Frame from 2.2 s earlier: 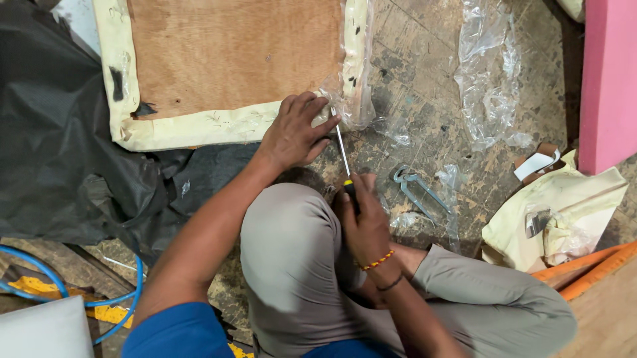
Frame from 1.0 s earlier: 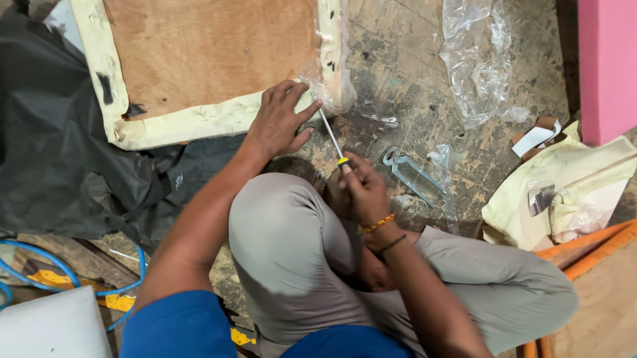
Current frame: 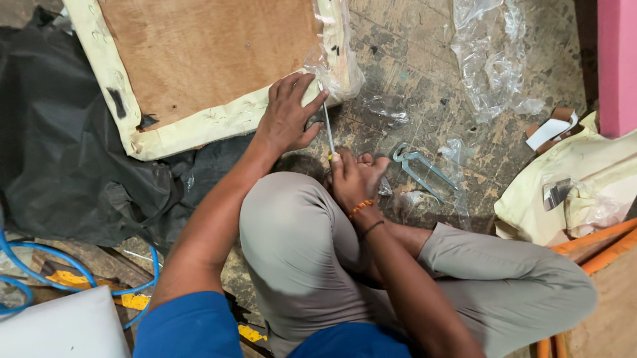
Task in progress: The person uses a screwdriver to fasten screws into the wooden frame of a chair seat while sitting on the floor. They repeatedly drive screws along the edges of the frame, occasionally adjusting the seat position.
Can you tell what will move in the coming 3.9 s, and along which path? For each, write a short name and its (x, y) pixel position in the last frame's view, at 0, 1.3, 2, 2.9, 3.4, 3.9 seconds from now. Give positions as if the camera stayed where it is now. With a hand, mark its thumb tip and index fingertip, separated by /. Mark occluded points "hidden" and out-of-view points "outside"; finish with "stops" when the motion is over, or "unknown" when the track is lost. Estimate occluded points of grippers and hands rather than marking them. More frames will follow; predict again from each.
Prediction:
yellow and black screwdriver: (331, 149) (351, 139) (335, 144) (422, 179) (364, 169) (361, 157)
cream-edged plywood chair seat: (211, 56) (213, 46) (211, 45) (200, 9) (211, 32) (201, 57)
left hand: (316, 127)/(326, 92) (316, 124)/(312, 86) (313, 114)/(309, 88) (311, 67)/(310, 63) (296, 128)/(287, 109) (285, 119)/(278, 113)
right hand: (331, 159)/(334, 156) (344, 147)/(354, 144) (339, 147)/(328, 150) (410, 194)/(417, 185) (370, 194)/(368, 162) (377, 177)/(367, 152)

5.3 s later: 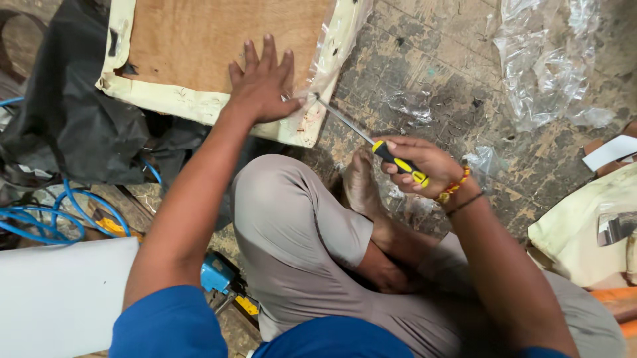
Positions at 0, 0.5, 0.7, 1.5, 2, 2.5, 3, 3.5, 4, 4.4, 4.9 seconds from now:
yellow and black screwdriver: (371, 142) (392, 148) (390, 153) (350, 147) (339, 153) (338, 153) (371, 118) (369, 121) (371, 127) stops
cream-edged plywood chair seat: (229, 42) (230, 25) (229, 28) (227, 43) (226, 46) (229, 25) (221, 32) (226, 37) (222, 43) (226, 39) (225, 38)
left hand: (301, 105)/(290, 50) (292, 124)/(291, 124) (293, 143)/(287, 132) (308, 124)/(291, 106) (314, 126)/(265, 55) (307, 129)/(263, 53) (325, 80)/(277, 22) (336, 90)/(277, 25) (340, 86)/(275, 27) stops
right hand: (391, 145)/(371, 141) (399, 172)/(397, 142) (399, 176)/(396, 147) (362, 167)/(357, 145) (347, 174)/(345, 152) (350, 170)/(339, 155) (381, 140)/(376, 116) (378, 144)/(374, 118) (375, 138)/(371, 120) (375, 147)/(372, 122) (373, 145)/(370, 124)

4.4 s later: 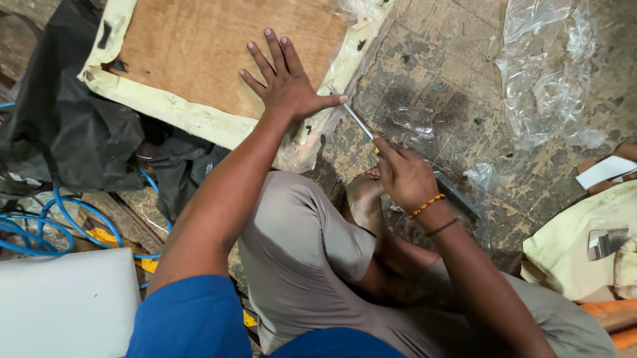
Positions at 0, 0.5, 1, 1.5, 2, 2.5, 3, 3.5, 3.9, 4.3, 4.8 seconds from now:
yellow and black screwdriver: (374, 141) (373, 142) (379, 140) (376, 141) (379, 144) (387, 120) (385, 120) (371, 122) (391, 97) (388, 91) (373, 105)
cream-edged plywood chair seat: (231, 48) (236, 49) (234, 49) (235, 53) (243, 37) (235, 26) (227, 30) (225, 22) (214, 14) (209, 14) (215, 12)
left hand: (345, 102)/(281, 38) (345, 100)/(280, 37) (348, 100)/(281, 36) (347, 97)/(280, 38) (350, 91)/(277, 36) (350, 85)/(278, 36) (359, 80)/(284, 34) (355, 70)/(282, 29) (357, 53)/(285, 12) (365, 50)/(291, 10) (364, 53)/(289, 6)
right hand: (379, 161)/(377, 136) (377, 159)/(374, 138) (384, 160)/(382, 136) (375, 155)/(371, 137) (382, 162)/(383, 137) (391, 140)/(392, 119) (386, 143)/(385, 119) (377, 134)/(371, 123) (392, 117)/(395, 94) (393, 112)/(391, 91) (381, 116)/(375, 104)

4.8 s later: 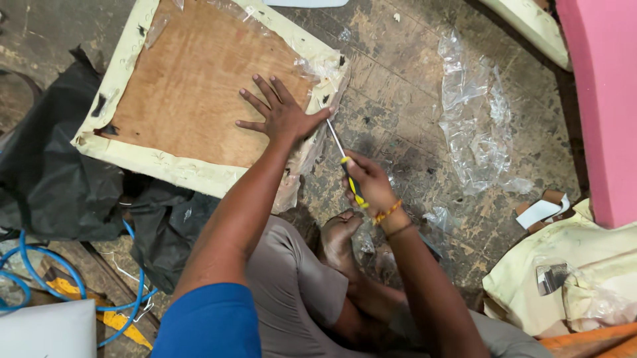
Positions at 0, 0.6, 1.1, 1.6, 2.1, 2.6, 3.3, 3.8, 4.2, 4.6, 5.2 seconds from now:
yellow and black screwdriver: (342, 156) (359, 151) (352, 143) (354, 161) (401, 235) (409, 246) (399, 230) (406, 210) (408, 206) (391, 209) (370, 208)
cream-edged plywood chair seat: (209, 86) (211, 87) (209, 89) (210, 94) (263, 70) (224, 74) stops
left hand: (333, 114)/(270, 75) (341, 112)/(271, 76) (335, 107)/(267, 75) (330, 98)/(261, 68) (295, 83)/(258, 61) (201, 197)/(198, 194) (265, 144)/(277, 149) (357, 182)/(386, 189) (353, 170)/(351, 155) (385, 194)/(381, 178) (390, 207)/(390, 211)
right hand: (349, 166)/(344, 155) (362, 168)/(362, 149) (350, 159)/(353, 140) (354, 164)/(350, 167) (387, 258)/(394, 251) (394, 265)/(405, 259) (387, 252)/(403, 241) (391, 231)/(400, 216) (389, 215)/(403, 211) (375, 217)/(396, 208) (362, 223)/(374, 202)

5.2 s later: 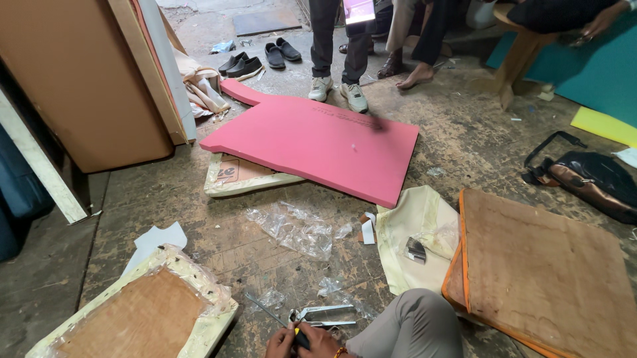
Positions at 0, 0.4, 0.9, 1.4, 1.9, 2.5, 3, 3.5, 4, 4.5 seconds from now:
yellow and black screwdriver: (291, 329) (289, 330) (304, 319) (346, 258) (372, 261) (373, 264) (380, 260) (389, 264) (394, 263) (402, 264)
left hand: (296, 314)/(304, 317) (294, 311)/(303, 324) (298, 317)/(300, 311) (313, 344)/(308, 339) (294, 344)/(288, 337) (291, 350)/(259, 340) outside/(264, 350) outside outside/(283, 357) outside/(294, 357)
right hand: (297, 346)/(292, 323) (297, 346)/(291, 321) (299, 332)/(302, 321) (359, 264)/(360, 251) (382, 279)/(390, 267) (382, 284)/(386, 269) (384, 282)/(392, 267) (388, 287)/(396, 273) (396, 286)/(405, 277) (401, 286)/(409, 274)

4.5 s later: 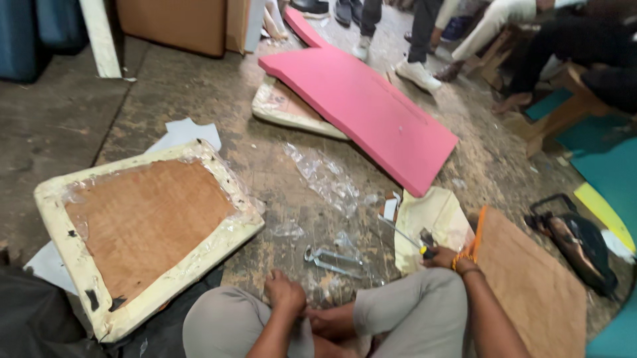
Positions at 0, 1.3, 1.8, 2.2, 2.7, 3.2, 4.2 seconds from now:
yellow and black screwdriver: (418, 247) (393, 243) (391, 244) (391, 246) (397, 226) (254, 239) (254, 236)
left hand: (297, 297)/(289, 289) (285, 289)/(268, 281) (282, 292)/(264, 273) (298, 290)/(296, 278) (317, 278)/(312, 252) (273, 228)/(290, 233) (269, 226)/(282, 234)
right hand: (413, 263)/(418, 257) (394, 260)/(396, 250) (393, 262)/(394, 251) (393, 264)/(394, 257) (393, 242)/(401, 235) (379, 249)/(385, 226) (375, 240)/(381, 213)

